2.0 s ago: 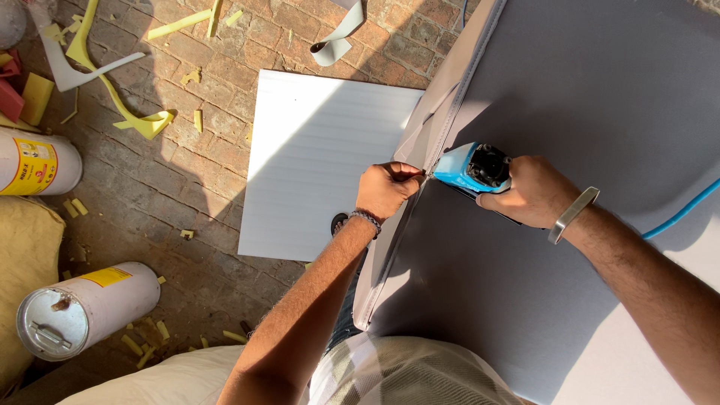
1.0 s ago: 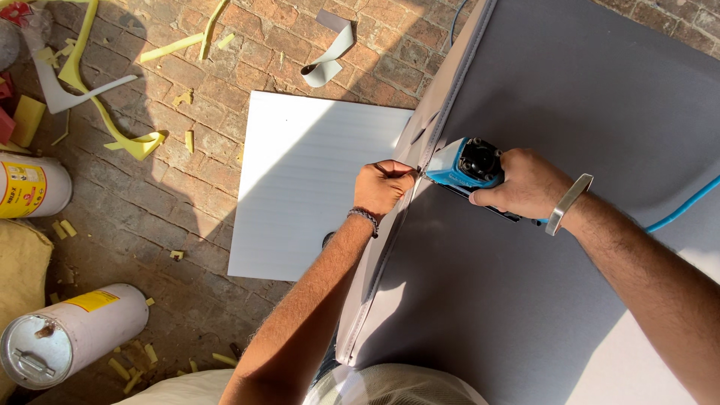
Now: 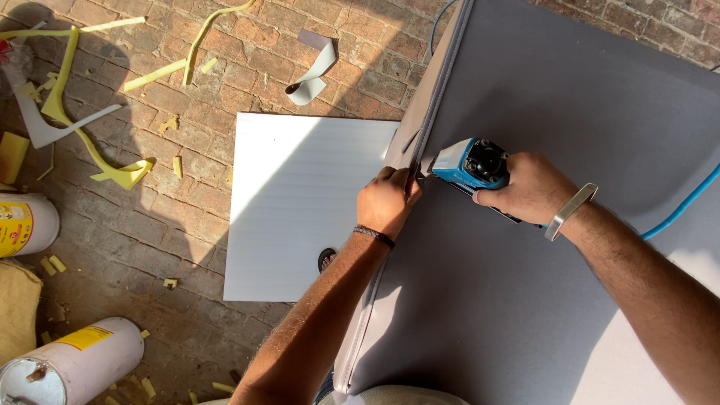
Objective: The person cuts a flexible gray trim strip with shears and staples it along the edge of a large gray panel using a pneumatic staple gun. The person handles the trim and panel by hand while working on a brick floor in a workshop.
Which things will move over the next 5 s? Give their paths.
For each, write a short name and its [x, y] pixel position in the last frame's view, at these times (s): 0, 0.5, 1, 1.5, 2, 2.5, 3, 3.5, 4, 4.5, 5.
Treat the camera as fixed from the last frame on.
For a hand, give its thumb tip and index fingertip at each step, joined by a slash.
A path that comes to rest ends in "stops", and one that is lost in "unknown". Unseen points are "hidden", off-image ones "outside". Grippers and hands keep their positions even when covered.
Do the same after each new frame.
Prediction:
blue pneumatic staple gun: [477, 168] [477, 164] [462, 165] [478, 161] [481, 165] [472, 147] [468, 148] [496, 108] [497, 105] [480, 122] [475, 122]
gray trim strip: [413, 174] [412, 171] [416, 170] [416, 169] [412, 157] [415, 164] [416, 165] [415, 166] [412, 162] [420, 168] [418, 166]
left hand: [415, 181]/[406, 178] [406, 171]/[404, 170] [412, 173]/[413, 169] [412, 172]/[410, 167] [409, 156]/[406, 154] [411, 168]/[413, 163] [416, 163]/[418, 161] [416, 160]/[411, 156] [416, 142]/[415, 140] [422, 142]/[424, 137] [422, 140]/[423, 135]
right hand: [480, 198]/[491, 189] [478, 198]/[487, 192] [471, 195]/[480, 191] [483, 192]/[493, 185] [484, 196]/[494, 186] [479, 181]/[494, 177] [480, 179]/[493, 174] [498, 146]/[508, 138] [497, 142]/[510, 139] [483, 157]/[497, 153] [486, 154]/[496, 152]

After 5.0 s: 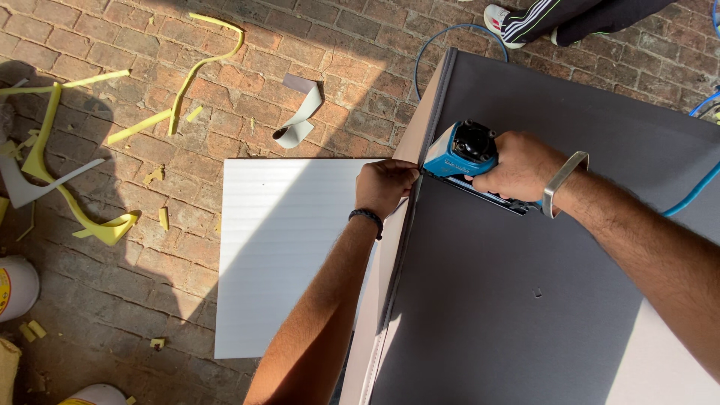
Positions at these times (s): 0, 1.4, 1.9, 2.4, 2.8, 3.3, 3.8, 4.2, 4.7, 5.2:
blue pneumatic staple gun: [466, 155] [471, 142] [475, 136] [473, 136] [485, 138] [477, 143] [476, 112] [475, 109] [495, 78] [485, 91]
gray trim strip: [413, 197] [414, 199] [414, 196] [413, 195] [405, 195] [397, 202] [401, 207] [407, 205] [406, 217] [404, 217]
left hand: [415, 172]/[416, 168] [420, 157]/[421, 153] [421, 157]/[422, 153] [421, 155]/[421, 151] [413, 156]/[411, 149] [411, 134]/[409, 133] [412, 141]/[413, 137] [421, 139]/[421, 136] [425, 140]/[422, 133] [423, 124]/[421, 121]
right hand: [478, 185]/[488, 183] [485, 171]/[496, 170] [485, 170]/[498, 168] [483, 170]/[494, 167] [493, 173]/[504, 172] [486, 179]/[498, 178] [487, 148]/[499, 147] [489, 143]/[501, 142] [500, 117]/[514, 113] [497, 131]/[512, 125]

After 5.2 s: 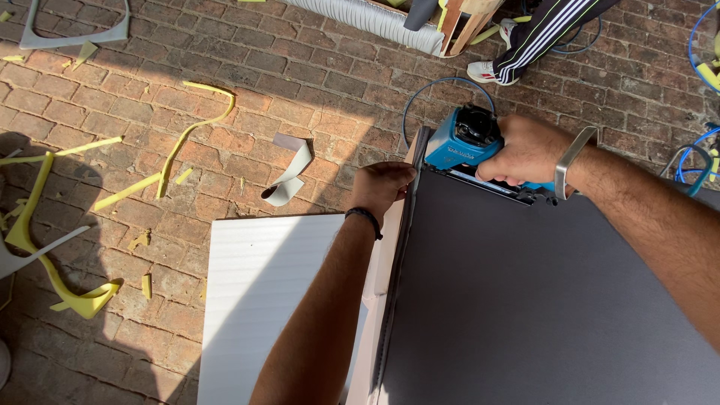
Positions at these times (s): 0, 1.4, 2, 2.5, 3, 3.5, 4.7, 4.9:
blue pneumatic staple gun: [468, 143] [471, 132] [469, 128] [470, 122] [431, 179] [534, 373] [572, 390] [533, 391]
gray trim strip: [398, 264] [403, 273] [408, 270] [405, 274] [426, 309] stops
left hand: [413, 173]/[411, 170] [413, 163]/[412, 162] [416, 164]/[413, 162] [421, 192]/[421, 162] [396, 340]/[393, 301] outside/[364, 403] [460, 318]/[454, 314] [433, 318]/[424, 312]
right hand: [482, 179]/[496, 173] [485, 168]/[497, 160] [481, 163]/[492, 156] [481, 154]/[495, 150] [458, 215]/[460, 178] outside/[541, 365] outside/[564, 399] outside/[532, 394]

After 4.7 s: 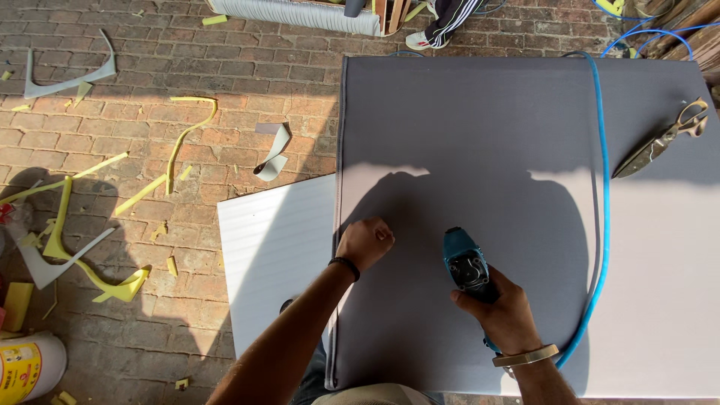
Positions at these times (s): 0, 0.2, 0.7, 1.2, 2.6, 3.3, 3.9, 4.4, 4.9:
blue pneumatic staple gun: [469, 266] [432, 268] [340, 232] [328, 132] outside outside outside [691, 19] outside
left hand: [391, 238]/[388, 237] [368, 240]/[362, 239] [274, 230]/[272, 231] [249, 153]/[253, 146] outside outside [644, 20]/[650, 18] [661, 36]/[667, 39] outside
right hand: [453, 298]/[468, 275] [417, 303]/[434, 271] [324, 264]/[341, 245] [311, 157]/[321, 151] outside outside outside [517, 128]/[514, 127] [552, 111]/[547, 117]

